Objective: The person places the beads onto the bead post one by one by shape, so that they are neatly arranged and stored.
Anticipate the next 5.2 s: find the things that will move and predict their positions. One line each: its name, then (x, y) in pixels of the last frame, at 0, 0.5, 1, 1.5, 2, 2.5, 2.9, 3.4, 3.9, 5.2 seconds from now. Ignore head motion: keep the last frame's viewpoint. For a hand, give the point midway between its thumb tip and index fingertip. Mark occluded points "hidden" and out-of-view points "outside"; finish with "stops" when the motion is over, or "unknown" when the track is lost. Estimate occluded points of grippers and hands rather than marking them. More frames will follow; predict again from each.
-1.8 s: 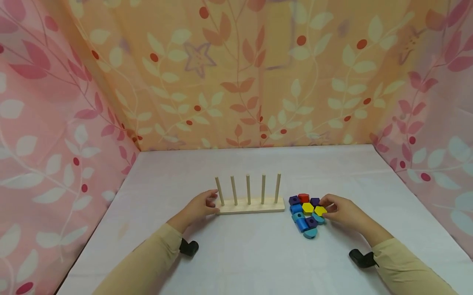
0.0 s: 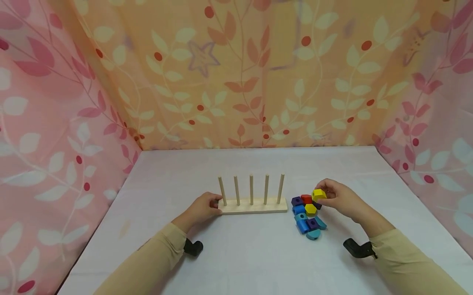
yellow hexagonal bead: (319, 195) (307, 175) (288, 165) (261, 163) (231, 168) (218, 173) (219, 171) (219, 175) (221, 182) (224, 202)
right hand: (315, 196) (305, 176) (285, 166) (259, 165) (229, 171) (216, 175) (217, 173) (219, 172) (223, 178) (228, 201)

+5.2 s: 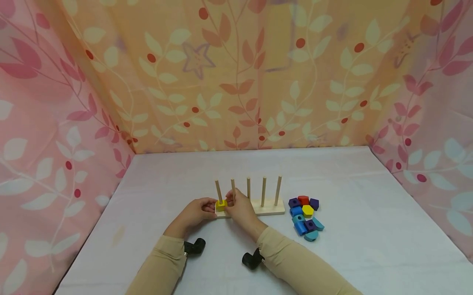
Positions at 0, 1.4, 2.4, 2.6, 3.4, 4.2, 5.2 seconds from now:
red hexagonal bead: (303, 200) (303, 200) (304, 200) (303, 199) (306, 197) (310, 195) (303, 177)
right hand: (225, 204) (267, 198) (304, 201) (304, 201) (306, 200) (304, 199) (301, 177)

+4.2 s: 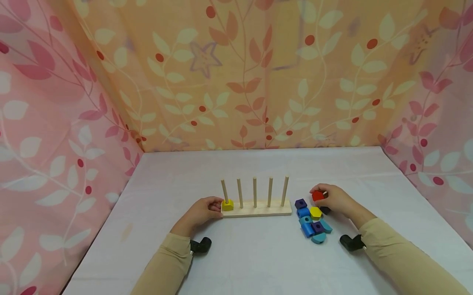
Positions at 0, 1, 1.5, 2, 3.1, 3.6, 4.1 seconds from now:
red hexagonal bead: (318, 197) (311, 178) (292, 168) (259, 168) (223, 176) (222, 175) (222, 180)
right hand: (312, 200) (308, 178) (288, 167) (257, 170) (221, 178) (219, 178) (223, 176)

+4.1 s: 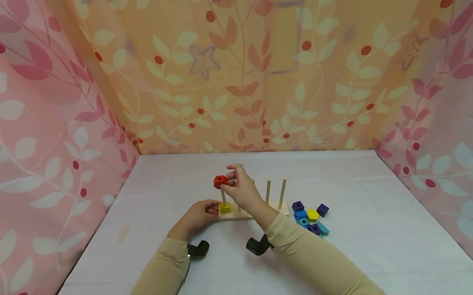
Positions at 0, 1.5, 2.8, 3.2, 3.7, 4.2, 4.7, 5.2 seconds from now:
red hexagonal bead: (220, 182) (224, 201) stops
right hand: (222, 178) (227, 202) (266, 205) (295, 197) (310, 203) (311, 210) (311, 214) (312, 220)

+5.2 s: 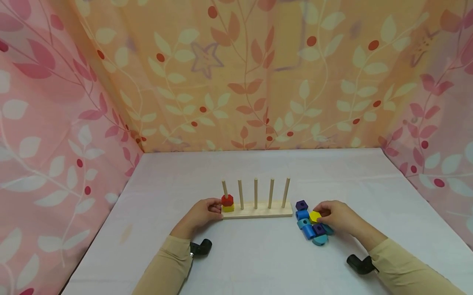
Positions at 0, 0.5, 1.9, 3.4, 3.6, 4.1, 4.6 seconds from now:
yellow hexagonal bead: (315, 216) (315, 218) (288, 176) (225, 174) (224, 174) (223, 177) (223, 183)
right hand: (316, 220) (315, 219) (287, 178) (223, 176) (223, 176) (223, 178) (223, 182)

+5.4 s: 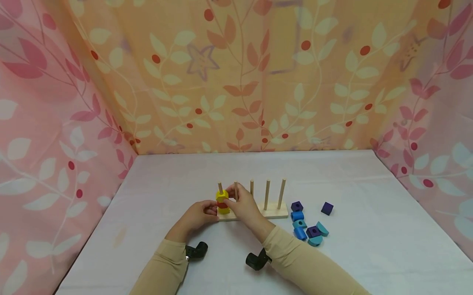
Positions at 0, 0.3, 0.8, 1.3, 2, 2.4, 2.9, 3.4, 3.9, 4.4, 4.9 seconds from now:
teal half-round bead: (322, 229) (322, 229) (322, 229) (322, 229) (322, 229) (322, 229) (321, 227) (323, 218) (320, 206) (302, 175) (262, 171)
right hand: (223, 196) (224, 195) (229, 194) (243, 197) (298, 204) (316, 216) (321, 230) (324, 223) (318, 207) (300, 177) (261, 173)

